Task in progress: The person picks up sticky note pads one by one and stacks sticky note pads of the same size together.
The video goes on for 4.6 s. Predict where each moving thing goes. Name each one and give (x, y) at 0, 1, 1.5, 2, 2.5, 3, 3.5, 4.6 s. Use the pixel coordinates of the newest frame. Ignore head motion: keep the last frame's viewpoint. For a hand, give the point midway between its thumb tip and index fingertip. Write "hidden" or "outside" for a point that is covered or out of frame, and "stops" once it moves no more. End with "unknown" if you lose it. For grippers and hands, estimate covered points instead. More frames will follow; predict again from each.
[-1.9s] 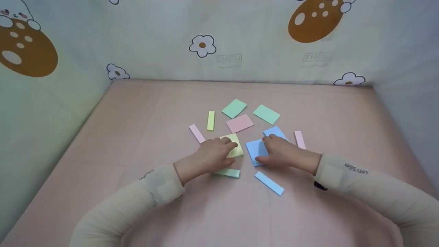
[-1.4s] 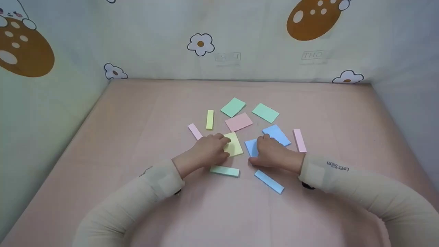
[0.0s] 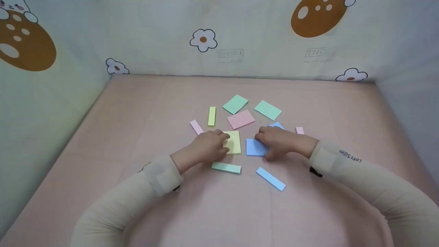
blue wide sticky note pad: (278, 129) (278, 129) (278, 129) (278, 129) (278, 134) (271, 130) (262, 129) (261, 130)
left hand: (226, 146) (224, 145) (225, 145) (228, 143) (234, 145) (233, 142) (240, 131) (233, 130)
right hand: (257, 150) (255, 150) (255, 150) (274, 123) (276, 139) (274, 136) (263, 132) (263, 134)

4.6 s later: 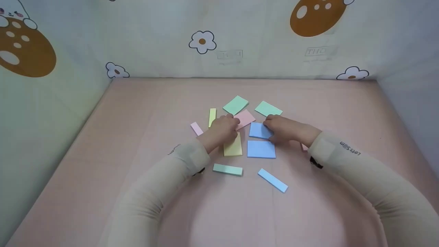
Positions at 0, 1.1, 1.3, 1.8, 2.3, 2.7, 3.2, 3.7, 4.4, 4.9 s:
blue wide sticky note pad: (262, 131) (262, 133) (261, 141) (259, 146) stops
left hand: (234, 131) (234, 139) (237, 142) (242, 146) (243, 148) (244, 149) stops
right hand: (264, 135) (262, 136) (260, 144) (259, 149) (260, 150) (259, 150) (259, 149) (260, 149) (263, 152) (263, 145)

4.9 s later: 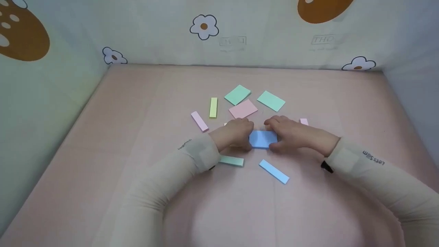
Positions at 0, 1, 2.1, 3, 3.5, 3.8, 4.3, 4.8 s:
green wide sticky note pad: (271, 101) (270, 100) (270, 101) (271, 122) (265, 136) stops
right hand: (265, 136) (271, 106) (271, 104) (272, 126) (266, 139) stops

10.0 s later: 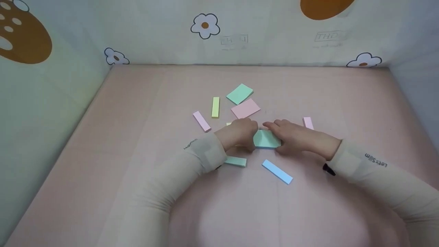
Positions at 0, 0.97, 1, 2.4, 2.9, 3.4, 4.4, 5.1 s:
pink wide sticky note pad: (246, 109) (246, 109) (246, 109) (245, 111) (248, 112) (252, 113) (271, 136) (268, 137)
right hand: (268, 138) (269, 138) (269, 138) (244, 113) (248, 116) (252, 116) (272, 140) (267, 141)

